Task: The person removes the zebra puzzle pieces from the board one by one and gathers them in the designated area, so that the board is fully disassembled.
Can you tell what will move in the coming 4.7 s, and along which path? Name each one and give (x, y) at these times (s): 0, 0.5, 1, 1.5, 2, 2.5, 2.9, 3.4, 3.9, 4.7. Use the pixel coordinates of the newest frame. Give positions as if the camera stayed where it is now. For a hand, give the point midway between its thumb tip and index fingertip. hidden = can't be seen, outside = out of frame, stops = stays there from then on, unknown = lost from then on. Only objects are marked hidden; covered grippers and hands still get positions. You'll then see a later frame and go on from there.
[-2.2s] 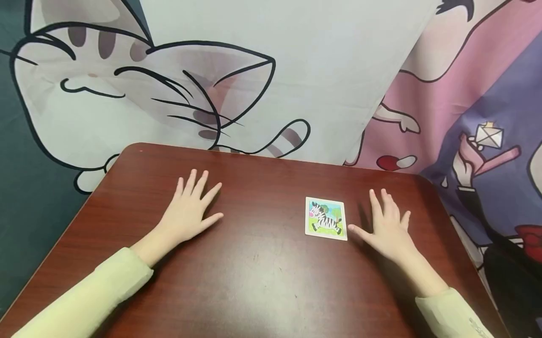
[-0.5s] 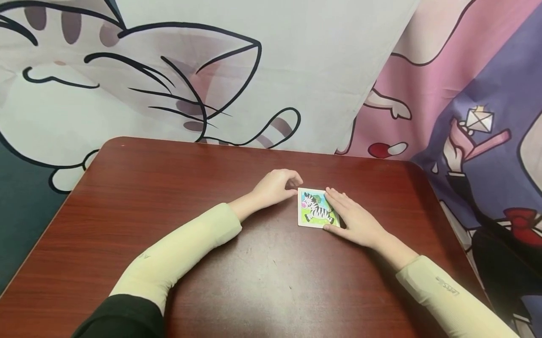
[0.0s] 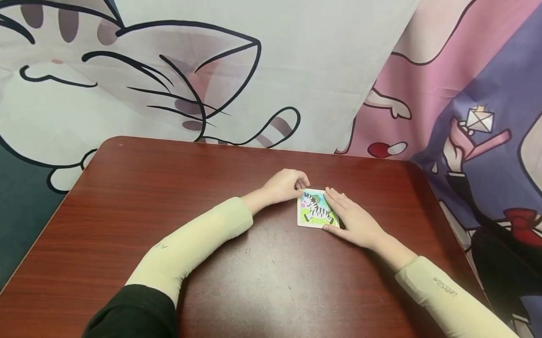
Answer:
blue corner puzzle piece with zebra head: (307, 198) (306, 197) (307, 198) (307, 198) (306, 197) (306, 197) (304, 196) (274, 191) (245, 188) (220, 188)
left hand: (305, 190) (307, 195) (308, 196) (308, 196) (309, 196) (308, 191) (303, 188) (275, 185) (245, 182) (220, 183)

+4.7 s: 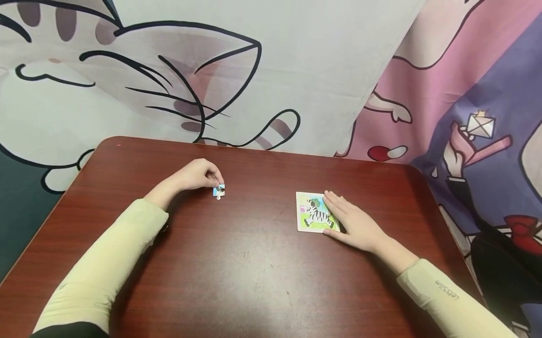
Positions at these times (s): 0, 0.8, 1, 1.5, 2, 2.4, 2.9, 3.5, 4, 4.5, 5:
left hand: (218, 185) (222, 183) (230, 182) (266, 180) (293, 187) (305, 192) (308, 195) (311, 197) (312, 198) stops

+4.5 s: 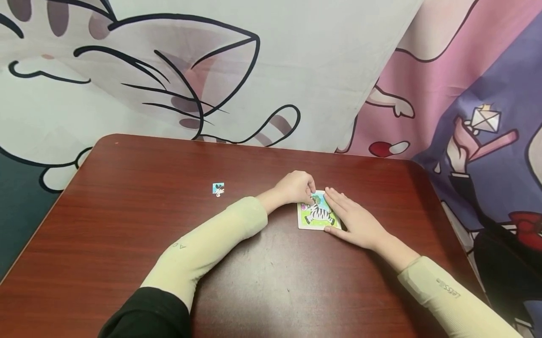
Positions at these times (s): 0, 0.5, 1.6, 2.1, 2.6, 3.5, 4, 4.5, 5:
blue edge puzzle piece with green tree: (317, 199) (317, 198) (319, 198) (321, 199) (321, 199) (318, 200) (295, 196) (265, 191) (247, 188)
left hand: (313, 199) (313, 199) (317, 193) (316, 195) (320, 198) (316, 199) (295, 195) (263, 191) (245, 188)

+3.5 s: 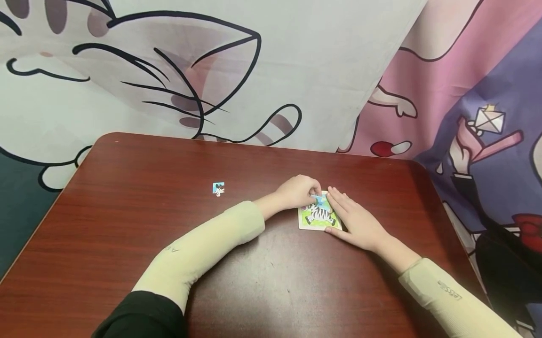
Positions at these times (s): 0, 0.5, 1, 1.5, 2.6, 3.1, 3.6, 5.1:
blue edge puzzle piece with green tree: (318, 200) (295, 196) (265, 191) (248, 188) (244, 189) stops
left hand: (317, 199) (295, 196) (264, 191) (245, 188) (241, 187) (241, 187) (241, 187) (306, 186)

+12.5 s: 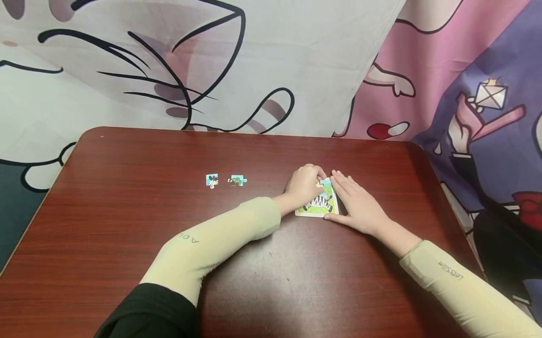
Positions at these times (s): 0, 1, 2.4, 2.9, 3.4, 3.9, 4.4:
blue and lime corner puzzle piece: (326, 185) (327, 185) (284, 181) (270, 180) (265, 177) stops
left hand: (324, 184) (326, 182) (282, 177) (266, 175) (261, 173) stops

